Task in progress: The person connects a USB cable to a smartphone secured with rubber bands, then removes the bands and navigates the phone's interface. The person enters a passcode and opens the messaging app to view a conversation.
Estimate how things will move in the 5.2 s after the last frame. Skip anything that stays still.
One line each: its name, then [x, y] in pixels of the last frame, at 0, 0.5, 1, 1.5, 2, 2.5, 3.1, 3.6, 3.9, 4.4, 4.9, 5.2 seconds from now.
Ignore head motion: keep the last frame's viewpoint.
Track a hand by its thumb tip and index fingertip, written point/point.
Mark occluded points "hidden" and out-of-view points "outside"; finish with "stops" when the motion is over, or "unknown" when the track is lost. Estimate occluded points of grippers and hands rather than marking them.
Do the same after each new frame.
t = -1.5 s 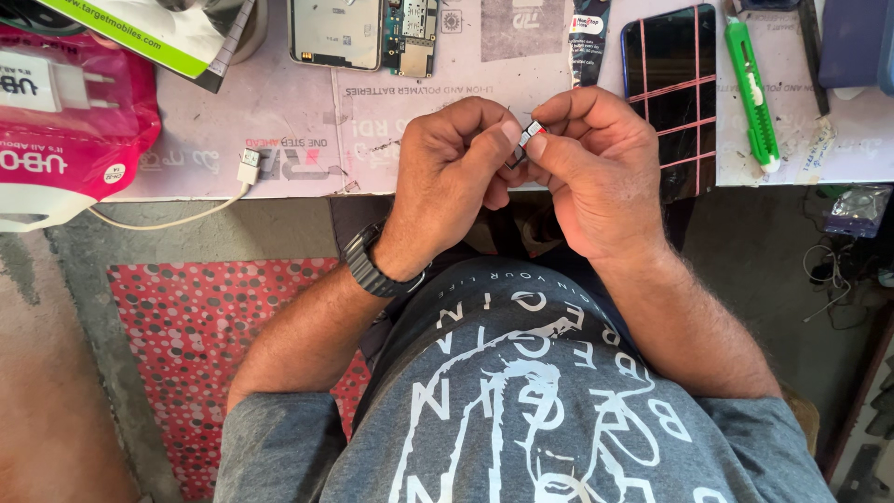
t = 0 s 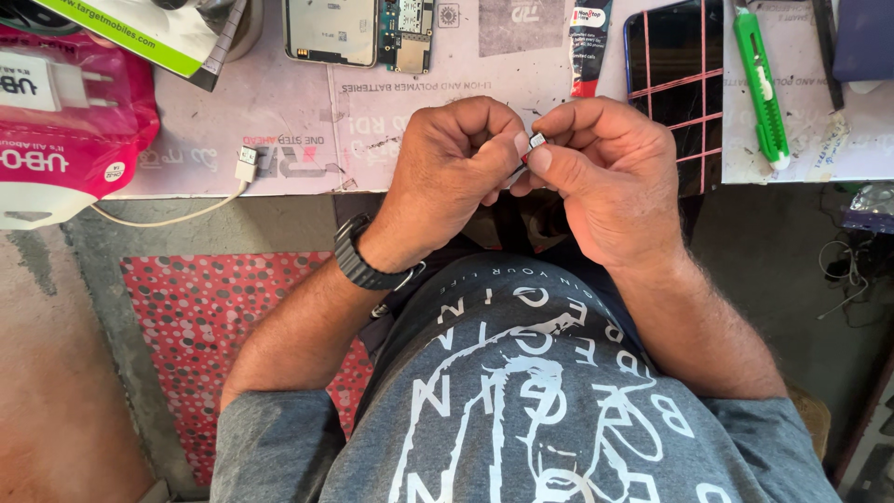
SIM tray with red and white SIM cards: [528, 154] [524, 161] [540, 145] [539, 148] [535, 159] [535, 151] [541, 147] [538, 148] [540, 145] stops
left hand: [522, 135]/[522, 154] [518, 134]/[524, 151] [520, 153]/[532, 147] [517, 158]/[524, 151] [524, 162]/[525, 159] [531, 159]/[529, 152] [524, 150]/[522, 149] [523, 151]/[521, 150] [524, 151]/[527, 137] stops
right hand: [544, 151]/[543, 126] [546, 150]/[540, 127] [554, 149]/[555, 123] [548, 157]/[543, 124] [547, 143]/[542, 126] [549, 136]/[548, 123] [562, 134]/[548, 115] [557, 142]/[550, 119] [558, 136]/[561, 115] [568, 137]/[559, 119] [562, 143]/[557, 120] [570, 127]/[561, 116]

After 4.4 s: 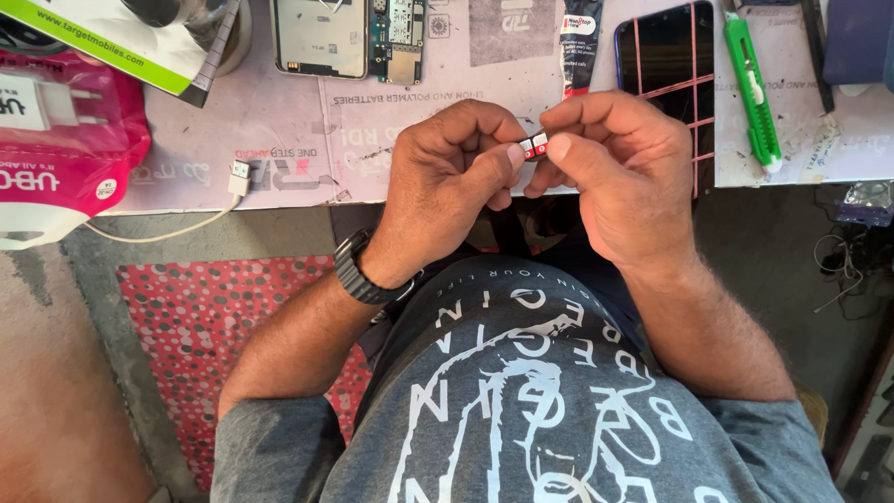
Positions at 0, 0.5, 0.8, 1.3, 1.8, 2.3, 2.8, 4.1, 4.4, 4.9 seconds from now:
SIM tray with red and white SIM cards: [534, 147] [534, 146] [535, 148] [532, 145] [535, 145] [534, 143] [532, 139] [634, 107] stops
blue smartphone wrapped in rubber bands: [666, 98] [666, 98] [666, 98] [666, 98] [666, 98] [666, 98] [666, 98] [697, 155] [690, 156] [685, 159]
left hand: [512, 148]/[520, 141] [515, 151]/[523, 143] [515, 151]/[524, 143] [514, 149]/[521, 141] [517, 147]/[528, 140] [512, 148]/[522, 136] [509, 147]/[519, 135] [607, 100]/[616, 102] stops
right hand: [558, 140]/[549, 122] [553, 146]/[547, 123] [560, 131]/[551, 119] [554, 134]/[551, 118] [551, 141]/[546, 122] [547, 136]/[543, 120] [666, 104]/[691, 77] [722, 153]/[680, 54] [712, 157]/[679, 54] [700, 161]/[677, 52]

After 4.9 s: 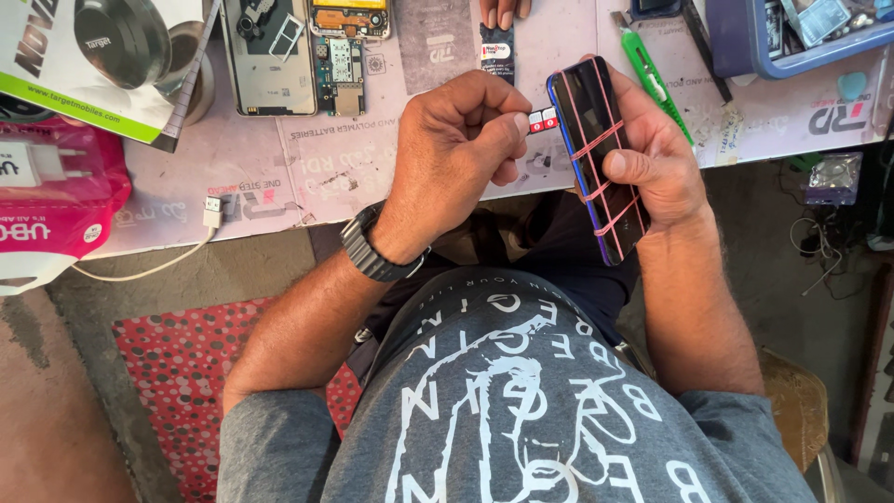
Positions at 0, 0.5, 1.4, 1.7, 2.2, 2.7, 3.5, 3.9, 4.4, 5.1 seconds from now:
SIM tray with red and white SIM cards: [542, 120] [525, 124] [517, 123] hidden hidden hidden hidden hidden hidden hidden
blue smartphone wrapped in rubber bands: [599, 161] [586, 162] [570, 161] [570, 161] [580, 167] [574, 170] [576, 173] [570, 174] [559, 172] [557, 172]
left hand: [519, 115]/[527, 119] [507, 120]/[511, 123] [506, 120]/[509, 120] [516, 114]/[516, 114] [514, 134]/[533, 78] [515, 125]/[528, 78] [516, 130]/[526, 82] [513, 133]/[527, 80] [498, 137]/[515, 78] [494, 133]/[512, 81]
right hand: [609, 161]/[584, 69] [587, 168]/[590, 60] [564, 171]/[590, 60] [563, 169]/[593, 59] [581, 172]/[586, 53] [580, 173]/[573, 59] [595, 160]/[547, 76] [581, 165]/[549, 64] [569, 165]/[545, 59] [565, 166]/[550, 58]

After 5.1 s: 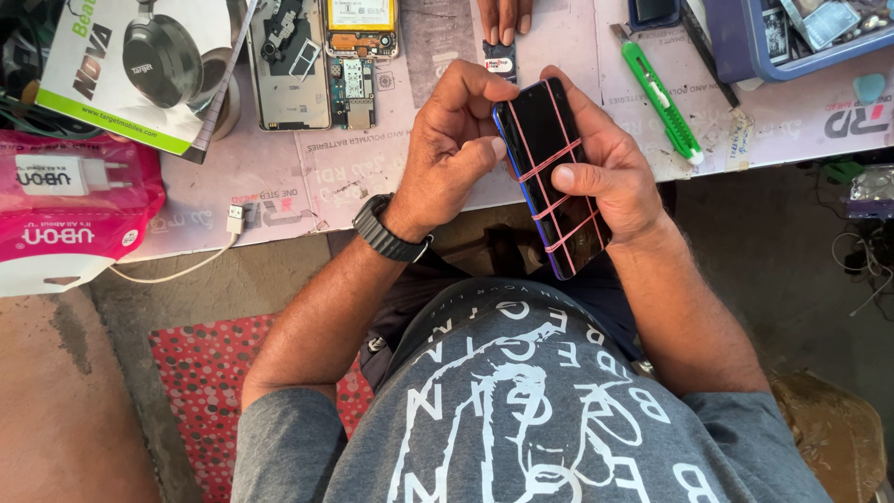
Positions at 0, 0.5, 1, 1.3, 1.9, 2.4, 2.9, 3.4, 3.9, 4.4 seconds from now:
blue smartphone wrapped in rubber bands: [552, 177] [551, 178] [546, 177] [551, 150] [523, 110] [582, 55] [569, 26] [591, 0] outside outside
left hand: [494, 145]/[506, 96] [492, 149]/[504, 98] [486, 145]/[506, 97] [532, 123]/[548, 95] [436, 34]/[565, 54] outside/[632, 5] outside outside outside outside
right hand: [560, 172]/[545, 75] [554, 174]/[548, 73] [548, 174]/[553, 71] [564, 162]/[585, 39] [544, 205]/[540, 168] [581, 177]/[579, 122] [563, 148]/[614, 81] [594, 129]/[611, 70] [585, 110]/[581, 77] [586, 101]/[582, 63]

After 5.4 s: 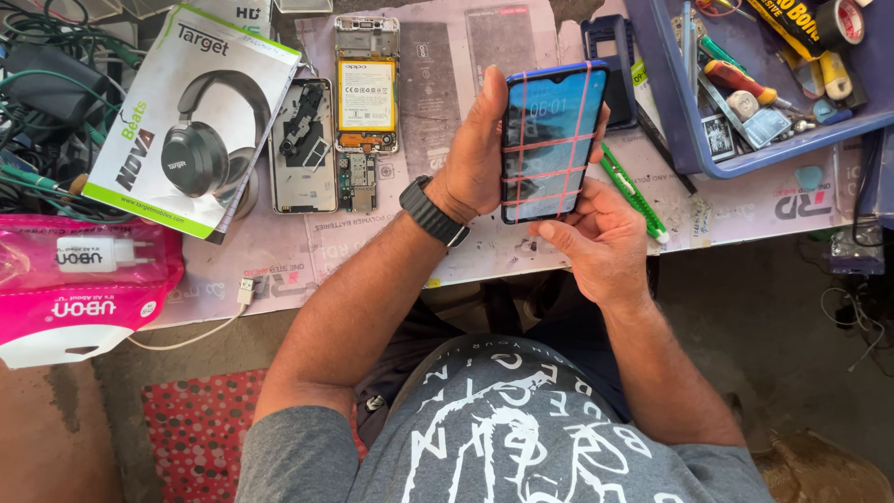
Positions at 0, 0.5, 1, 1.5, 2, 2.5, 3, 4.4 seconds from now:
left hand: [479, 75]/[593, 93] [479, 79]/[595, 98] [481, 76]/[591, 94] [481, 76]/[591, 96] [481, 72]/[592, 91] [474, 58]/[583, 94] [479, 62]/[581, 93] [474, 54]/[586, 75]

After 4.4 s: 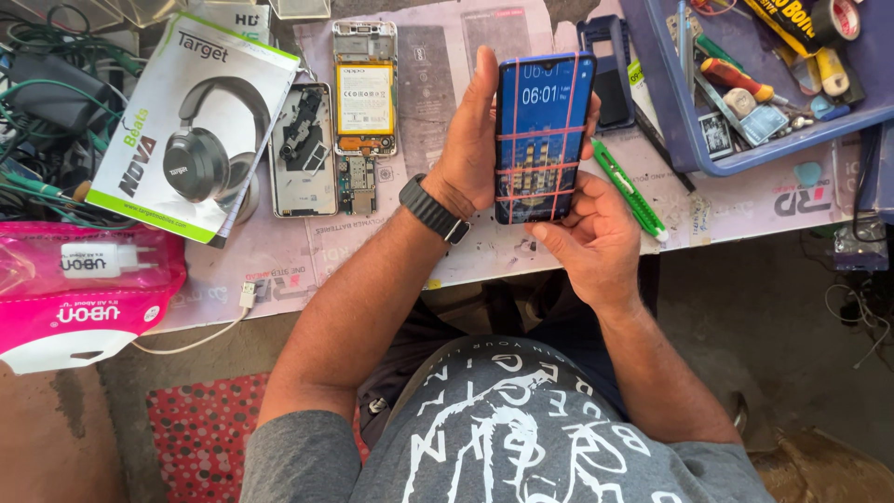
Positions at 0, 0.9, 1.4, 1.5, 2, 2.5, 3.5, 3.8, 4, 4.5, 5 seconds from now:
left hand: [472, 55]/[583, 74] [472, 58]/[585, 75] [473, 57]/[586, 79] [474, 58]/[588, 79] [471, 60]/[588, 86] [475, 63]/[591, 91] [475, 63]/[589, 90] [474, 57]/[593, 92] [476, 60]/[592, 92] [475, 59]/[592, 89] [473, 60]/[588, 85]

